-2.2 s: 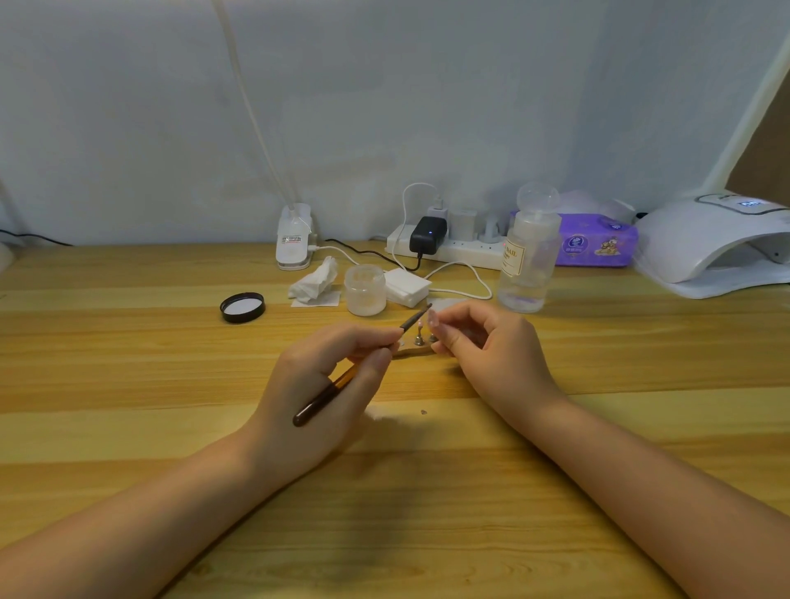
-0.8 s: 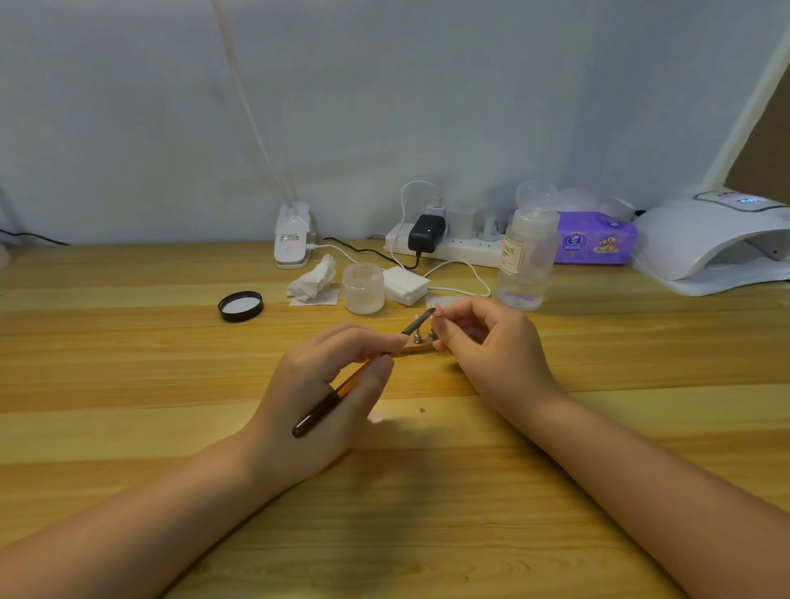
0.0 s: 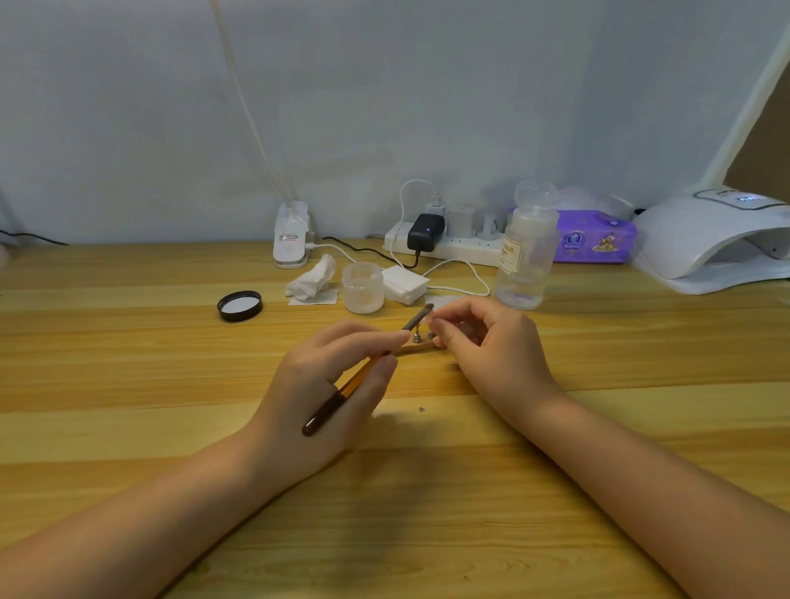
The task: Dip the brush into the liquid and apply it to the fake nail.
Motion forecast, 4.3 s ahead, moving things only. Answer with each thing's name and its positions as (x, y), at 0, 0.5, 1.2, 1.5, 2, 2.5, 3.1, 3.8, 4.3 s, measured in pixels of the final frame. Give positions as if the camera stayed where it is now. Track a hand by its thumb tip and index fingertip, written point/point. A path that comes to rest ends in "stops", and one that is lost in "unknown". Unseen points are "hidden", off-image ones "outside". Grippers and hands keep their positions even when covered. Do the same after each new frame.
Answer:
brown-handled nail brush: (368, 369) (369, 375) (356, 366) (368, 368) (363, 380) (353, 376) (346, 355) (350, 363) (352, 369)
left hand: (390, 354)/(412, 329) (390, 360)/(414, 342) (380, 350)/(404, 330) (390, 357)/(408, 335) (385, 361)/(404, 353) (376, 353)/(399, 343) (365, 334)/(392, 328) (368, 338)/(395, 333) (374, 344)/(398, 333)

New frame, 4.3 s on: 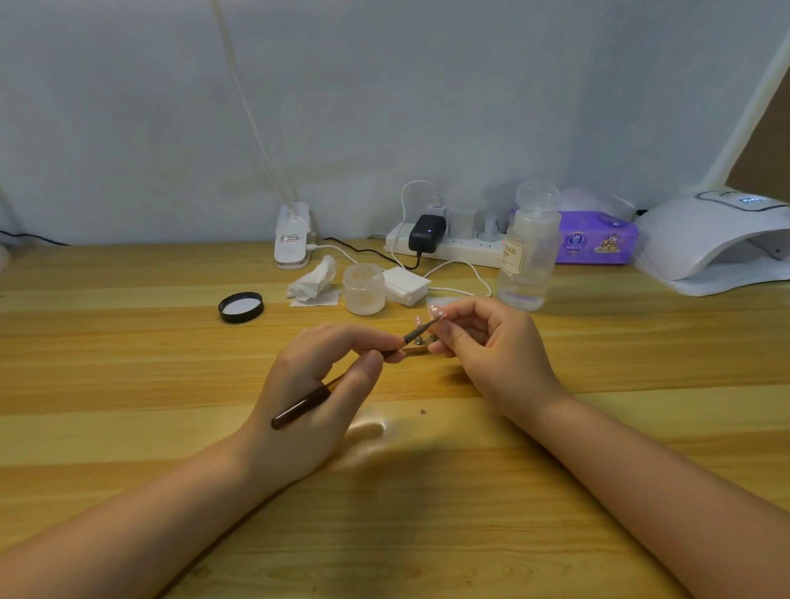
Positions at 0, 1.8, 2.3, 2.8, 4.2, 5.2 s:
brown-handled nail brush: (354, 372) hidden (344, 347) (341, 346) (335, 345) (330, 211)
pink fake nail on a metal peg: (438, 319) (382, 329) (387, 328) (390, 316) stops
pink fake nail on a metal peg: (418, 331) (418, 331) (418, 331) (415, 328) (432, 312) (433, 321)
wooden nail display base: (425, 350) (425, 350) (425, 350) (404, 346) (426, 335) (426, 335)
right hand: (435, 325)/(433, 317) (389, 323)/(391, 338) (387, 332)/(405, 348) (411, 328)/(418, 333) (431, 318)/(429, 319) (436, 333)/(430, 331)

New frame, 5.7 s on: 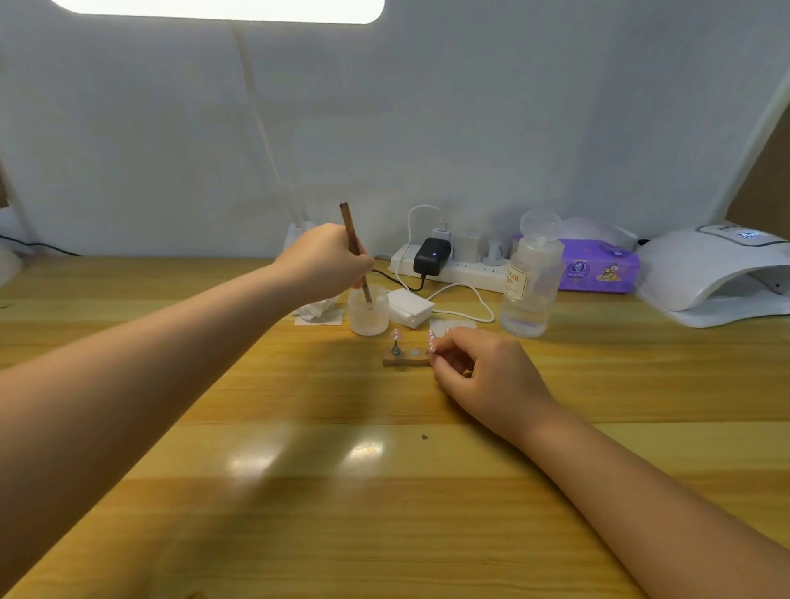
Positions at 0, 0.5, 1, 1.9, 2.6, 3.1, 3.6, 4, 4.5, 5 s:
brown-handled nail brush: (357, 254) (349, 244) (343, 248) (342, 337) (357, 378) (362, 379) stops
left hand: (372, 256)/(369, 272) (361, 242)/(362, 263) (346, 237)/(346, 258) (375, 317)/(378, 307) (393, 357)/(401, 347) (393, 361)/(404, 347) (397, 367)/(405, 361) (399, 367)/(405, 355) (396, 362)/(406, 350) (397, 366)/(409, 357)
right hand: (435, 357)/(427, 355) (434, 358)/(428, 356) (433, 358)/(425, 356) (436, 343)/(431, 340) (429, 347)/(426, 339) stops

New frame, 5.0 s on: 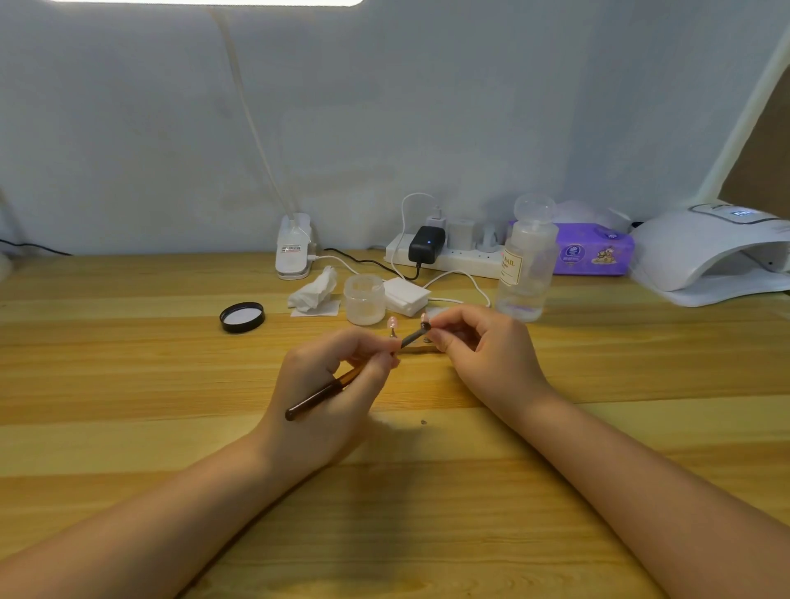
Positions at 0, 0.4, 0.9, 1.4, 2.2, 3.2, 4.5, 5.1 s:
brown-handled nail brush: (357, 372) (359, 364) (359, 365) (348, 357) (346, 360) (345, 371) (361, 362) (348, 372)
left hand: (394, 353)/(406, 343) (395, 341)/(402, 330) (390, 345)/(402, 335) (376, 334)/(391, 332) (373, 332)/(391, 331) (380, 344)/(393, 344) (394, 343)/(402, 329) (382, 346)/(394, 347)

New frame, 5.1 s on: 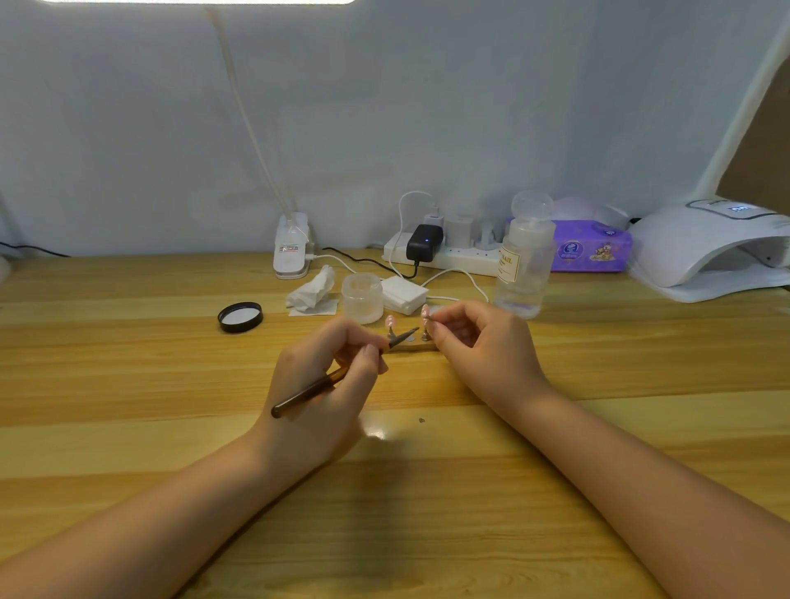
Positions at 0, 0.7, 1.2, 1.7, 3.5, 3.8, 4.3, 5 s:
brown-handled nail brush: (346, 371) (361, 363) (359, 372) (353, 370) (351, 357) (359, 365) (365, 364) (366, 367)
left hand: (379, 344)/(391, 345) (385, 347)/(402, 317) (383, 355)/(402, 337) (378, 348)/(400, 337) (379, 340)/(399, 320) (388, 351)/(409, 332) stops

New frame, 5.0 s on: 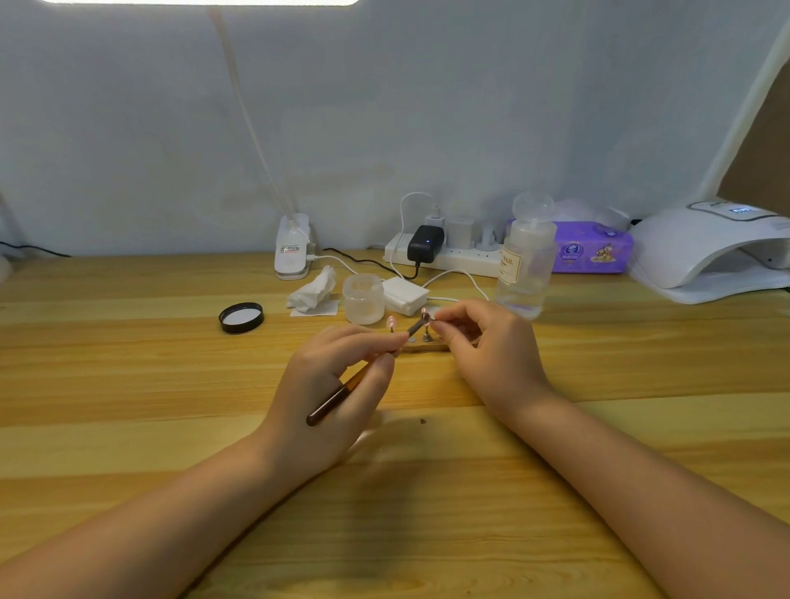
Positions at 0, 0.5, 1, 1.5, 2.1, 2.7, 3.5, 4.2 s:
brown-handled nail brush: (368, 368) (371, 366) (366, 361) (362, 364) (361, 362) (359, 365) (351, 363) (351, 354)
left hand: (392, 351)/(411, 332) (396, 351)/(412, 330) (390, 346)/(407, 321) (385, 344)/(402, 321) (386, 346)/(401, 326) (387, 344)/(406, 328) (372, 339)/(397, 331) (368, 337)/(392, 321)

